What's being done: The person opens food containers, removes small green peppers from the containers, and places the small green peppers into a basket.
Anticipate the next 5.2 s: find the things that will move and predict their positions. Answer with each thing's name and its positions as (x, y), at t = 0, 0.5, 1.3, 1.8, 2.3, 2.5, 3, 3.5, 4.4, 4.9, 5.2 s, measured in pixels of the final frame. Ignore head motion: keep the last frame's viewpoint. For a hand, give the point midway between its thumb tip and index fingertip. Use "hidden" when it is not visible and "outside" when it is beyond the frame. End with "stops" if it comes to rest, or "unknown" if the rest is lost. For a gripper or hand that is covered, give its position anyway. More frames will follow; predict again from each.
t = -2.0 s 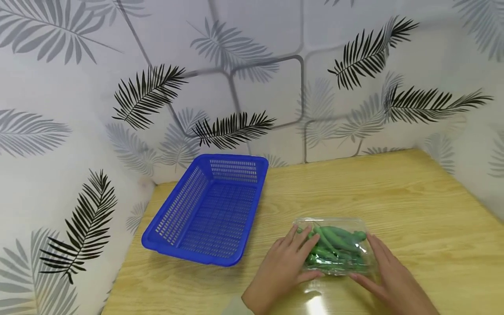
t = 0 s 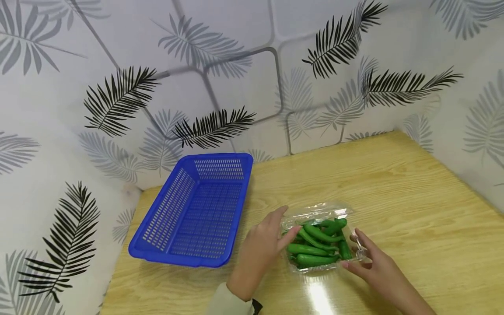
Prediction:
clear plastic clamshell container: (321, 240) (321, 236) (320, 233) (319, 233) (314, 230) stops
blue plastic basket: (196, 210) (196, 210) (196, 210) (196, 210) (196, 210) (196, 210) (196, 210) (196, 210) (211, 220) (226, 235) (228, 240)
pair of small green peppers: (315, 236) (315, 236) (315, 236) (315, 236) (315, 236) (315, 236) (315, 236) (317, 235) (314, 231) (298, 224) (263, 242)
left hand: (291, 212) (280, 192) (279, 205) (281, 210) (275, 233) (268, 249) (171, 218) (148, 219) (162, 235) (173, 256) (175, 261)
right hand: (342, 238) (344, 238) (345, 238) (345, 238) (348, 230) (345, 231) (323, 233) (321, 232) (318, 230) (302, 224) (268, 237)

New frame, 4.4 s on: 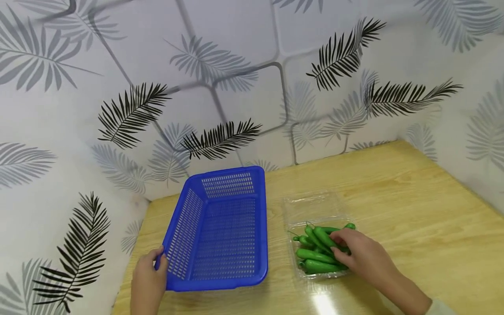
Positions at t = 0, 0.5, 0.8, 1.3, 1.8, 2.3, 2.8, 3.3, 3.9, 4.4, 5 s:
blue plastic basket: (218, 229) (234, 244) (237, 249) stops
pair of small green peppers: (322, 240) (306, 232) (272, 251) (244, 290) (243, 300) (249, 297) (252, 292) stops
small green pepper: (348, 228) (348, 228) (348, 228) (348, 228) (348, 228) (348, 228) (348, 228) (334, 242) (330, 243) (322, 235) (272, 253)
left hand: (171, 244) (182, 266) (184, 270) stops
right hand: (326, 238) (310, 232) (277, 245) (254, 277) (257, 290) (251, 280) (285, 233) (331, 234) (331, 235) (320, 232) (274, 248)

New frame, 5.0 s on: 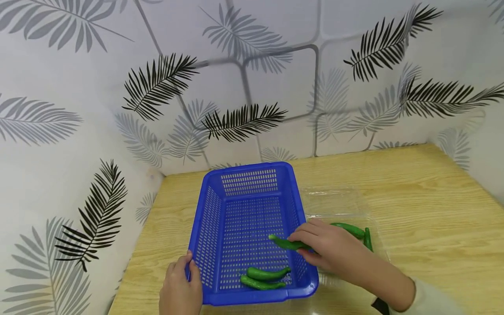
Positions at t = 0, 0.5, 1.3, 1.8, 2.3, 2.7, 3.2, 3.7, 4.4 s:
small green pepper: (290, 244) (258, 257) (259, 268) stops
small green pepper: (333, 251) (333, 251) (333, 251) (333, 251) (333, 251) (333, 251) (327, 250) (328, 244) (325, 232)
right hand: (291, 239) (264, 253) (273, 261) (268, 252) (305, 219) (331, 240) (327, 248) (329, 242) (328, 231)

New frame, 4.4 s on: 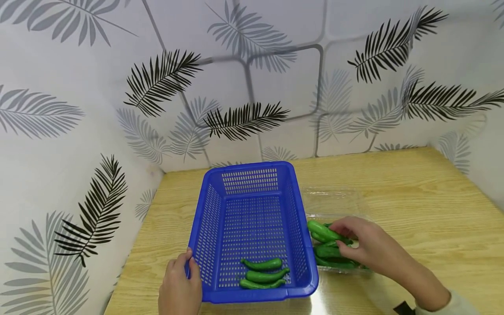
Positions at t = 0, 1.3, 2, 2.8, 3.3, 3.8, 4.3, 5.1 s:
small green pepper: (326, 233) (283, 241) (264, 247) (259, 252) (263, 258) (262, 254) (268, 238) (267, 240)
right hand: (328, 231) (289, 238) (273, 243) (267, 246) (273, 250) (271, 247) (265, 236) (328, 235)

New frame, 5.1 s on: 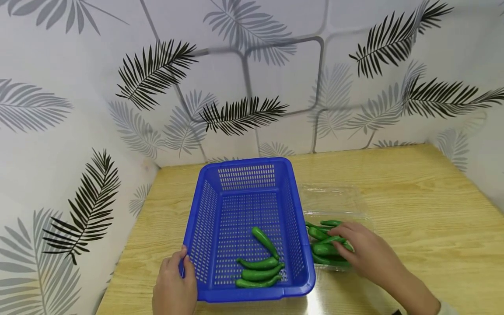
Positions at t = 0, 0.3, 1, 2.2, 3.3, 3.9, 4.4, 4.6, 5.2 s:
small green pepper: (266, 242) (266, 242) (266, 242) (266, 242) (266, 242) (266, 242) (256, 244) (256, 244) (262, 246)
small green pepper: (329, 249) (330, 250) (330, 248) (292, 235) (256, 256) (258, 258) (258, 258) (258, 259) (262, 267)
right hand: (325, 234) (335, 248) (334, 246) (299, 235) (265, 248) (269, 248) (272, 248) (270, 247) (290, 217)

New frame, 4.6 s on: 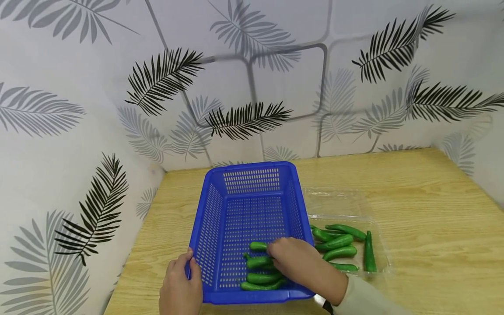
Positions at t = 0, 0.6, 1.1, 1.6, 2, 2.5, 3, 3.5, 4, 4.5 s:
small green pepper: (336, 242) (336, 242) (336, 242) (332, 246) (333, 242) (332, 230) (319, 226) (283, 244) (267, 259) (265, 269)
right hand: (275, 250) (295, 220) (331, 234) (335, 239) (335, 239) (334, 228) (322, 227) (291, 243) (276, 253) (274, 260)

